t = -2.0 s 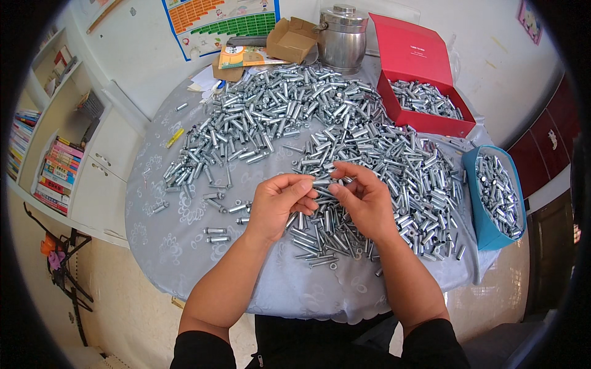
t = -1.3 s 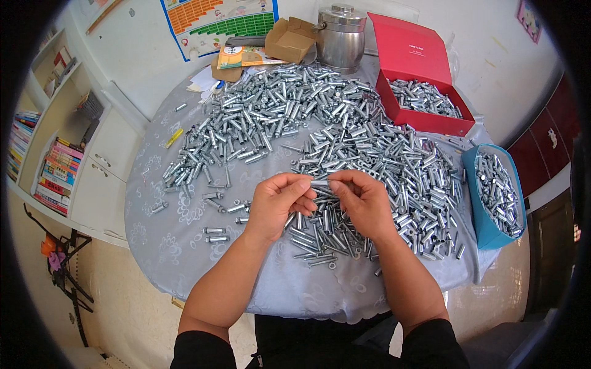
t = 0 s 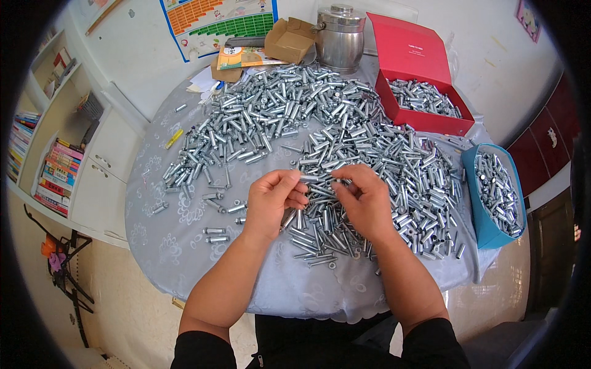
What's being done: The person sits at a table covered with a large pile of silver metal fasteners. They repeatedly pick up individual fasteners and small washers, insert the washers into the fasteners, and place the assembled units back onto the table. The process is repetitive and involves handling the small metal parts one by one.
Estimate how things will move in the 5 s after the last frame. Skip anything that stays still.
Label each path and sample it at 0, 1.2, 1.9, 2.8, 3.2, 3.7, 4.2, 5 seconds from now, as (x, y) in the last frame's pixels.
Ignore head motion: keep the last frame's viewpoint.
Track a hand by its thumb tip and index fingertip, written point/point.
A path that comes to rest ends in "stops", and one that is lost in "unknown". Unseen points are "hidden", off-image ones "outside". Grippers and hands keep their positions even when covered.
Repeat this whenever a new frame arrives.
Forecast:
silver expansion bolt: (236, 208) hidden (263, 185) (319, 188) stops
left hand: (294, 174)/(302, 177) (250, 193)/(249, 187) (266, 191)/(265, 182) (309, 194)/(312, 185) (303, 186)/(308, 181) stops
right hand: (335, 188)/(335, 172) (352, 177)/(352, 164) (344, 179)/(343, 170) (331, 185)/(332, 193) (331, 190)/(329, 178) stops

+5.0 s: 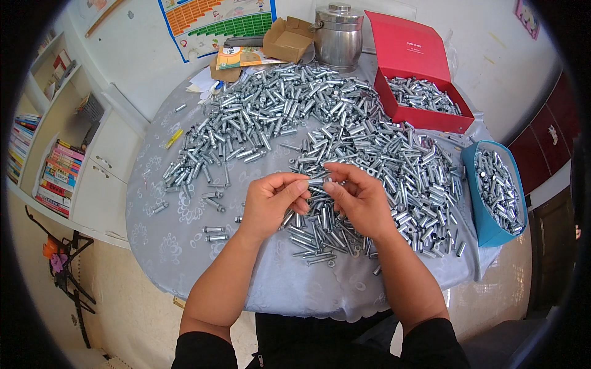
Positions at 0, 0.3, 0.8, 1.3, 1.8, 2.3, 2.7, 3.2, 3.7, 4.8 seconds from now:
silver expansion bolt: hidden hidden hidden hidden hidden (261, 217) (275, 182) (312, 184) stops
left hand: (302, 183)/(307, 180) (298, 178)/(302, 180) (298, 180)/(304, 178) (298, 181)/(306, 173) (270, 183)/(271, 171) (262, 224)/(259, 214) (283, 190)/(282, 180) (303, 187)/(303, 178) stops
right hand: (329, 185)/(326, 178) (334, 184)/(334, 170) (329, 190)/(328, 176) (332, 188)/(331, 175) (350, 174)/(351, 161) (345, 177)/(345, 165) (342, 176)/(342, 167) (327, 187)/(325, 182) (329, 188)/(328, 183) (328, 186)/(325, 176)

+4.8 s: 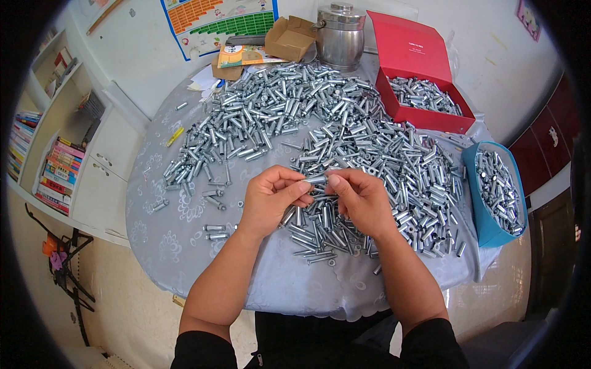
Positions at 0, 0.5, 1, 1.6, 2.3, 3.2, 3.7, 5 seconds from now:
silver expansion bolt: hidden hidden hidden hidden hidden hidden (271, 210) (315, 182)
left hand: (303, 184)/(303, 179) (303, 183)/(303, 178) (304, 183)/(305, 179) (301, 180)/(302, 177) (305, 184)/(307, 178) (257, 226)/(256, 215) (268, 216)/(268, 208) (301, 185)/(304, 176)
right hand: (330, 185)/(327, 175) (330, 186)/(327, 177) (332, 181)/(329, 174) (335, 185)/(334, 171) (330, 194)/(328, 177) (345, 177)/(345, 165) (344, 177)/(344, 167) (330, 185)/(327, 177)

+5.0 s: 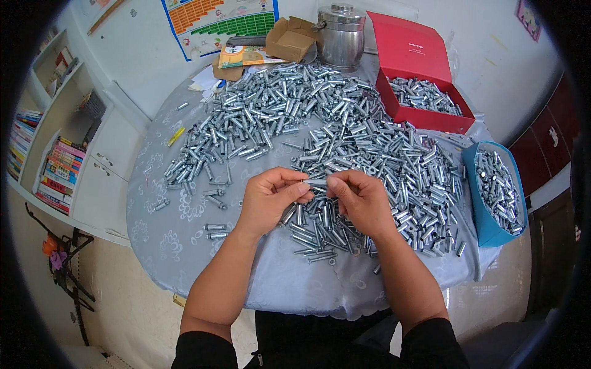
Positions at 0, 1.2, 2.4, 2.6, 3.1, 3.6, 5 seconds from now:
right hand: (330, 185)/(328, 177) (332, 182)/(328, 178) (329, 191)/(329, 175) (327, 192)/(329, 178) (326, 195)/(329, 183) (327, 195)/(330, 181) (346, 178)/(344, 169)

